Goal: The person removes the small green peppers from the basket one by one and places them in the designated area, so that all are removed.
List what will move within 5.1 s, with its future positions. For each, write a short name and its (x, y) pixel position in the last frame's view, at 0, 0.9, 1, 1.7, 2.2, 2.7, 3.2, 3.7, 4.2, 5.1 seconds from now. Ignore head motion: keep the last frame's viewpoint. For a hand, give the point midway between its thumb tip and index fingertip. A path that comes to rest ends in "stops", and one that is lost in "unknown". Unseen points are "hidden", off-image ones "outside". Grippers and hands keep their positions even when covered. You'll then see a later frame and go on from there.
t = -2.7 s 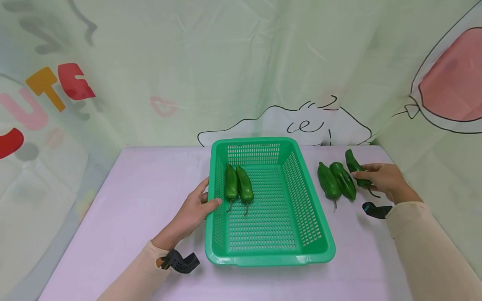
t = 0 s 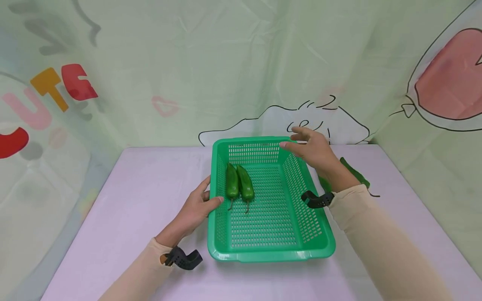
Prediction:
green pepper: (246, 183) (246, 183) (246, 183) (246, 183) (246, 184) (248, 182) (250, 176) (253, 172) (260, 171) (276, 171)
right hand: (298, 135) (256, 163) (255, 165) (253, 175) (254, 175) (257, 173) (259, 168) (263, 165) (270, 164) (286, 163)

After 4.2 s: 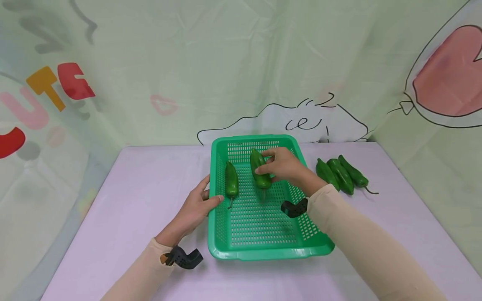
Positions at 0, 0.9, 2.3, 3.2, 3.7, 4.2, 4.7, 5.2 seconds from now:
green pepper: (260, 170) (275, 170) (305, 172) (333, 180) (344, 189) (345, 202) (340, 212) (338, 216)
right hand: (270, 162) (285, 161) (315, 163) (344, 170) (354, 180) (354, 195) (349, 204) (346, 208)

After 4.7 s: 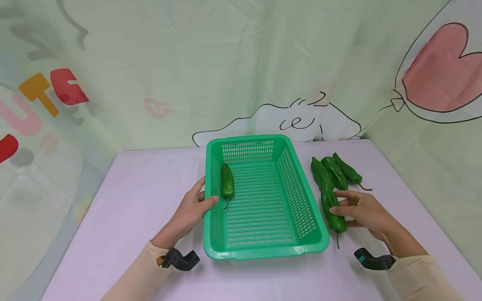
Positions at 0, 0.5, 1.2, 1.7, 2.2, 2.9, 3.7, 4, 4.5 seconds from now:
right hand: (343, 201) (340, 205) (341, 205) (346, 198) (334, 171) (280, 157) (250, 160) (245, 163) (239, 171)

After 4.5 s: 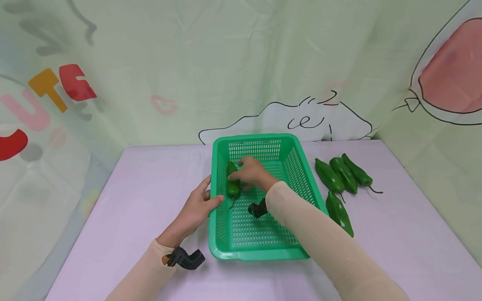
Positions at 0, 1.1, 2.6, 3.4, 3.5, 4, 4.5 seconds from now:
green pepper: (233, 180) (234, 180) (243, 175) (254, 172) (256, 171) (268, 171) (276, 171)
right hand: (245, 170) (243, 178) (253, 171) (265, 165) (267, 165) (279, 164) (288, 164)

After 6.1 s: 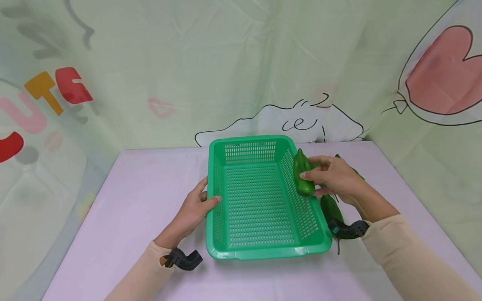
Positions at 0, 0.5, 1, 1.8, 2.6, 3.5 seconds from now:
green pepper: (304, 175) (320, 178) (335, 187) (349, 201) (349, 209) (347, 212)
right hand: (315, 166) (333, 171) (347, 180) (363, 194) (363, 202) (359, 206)

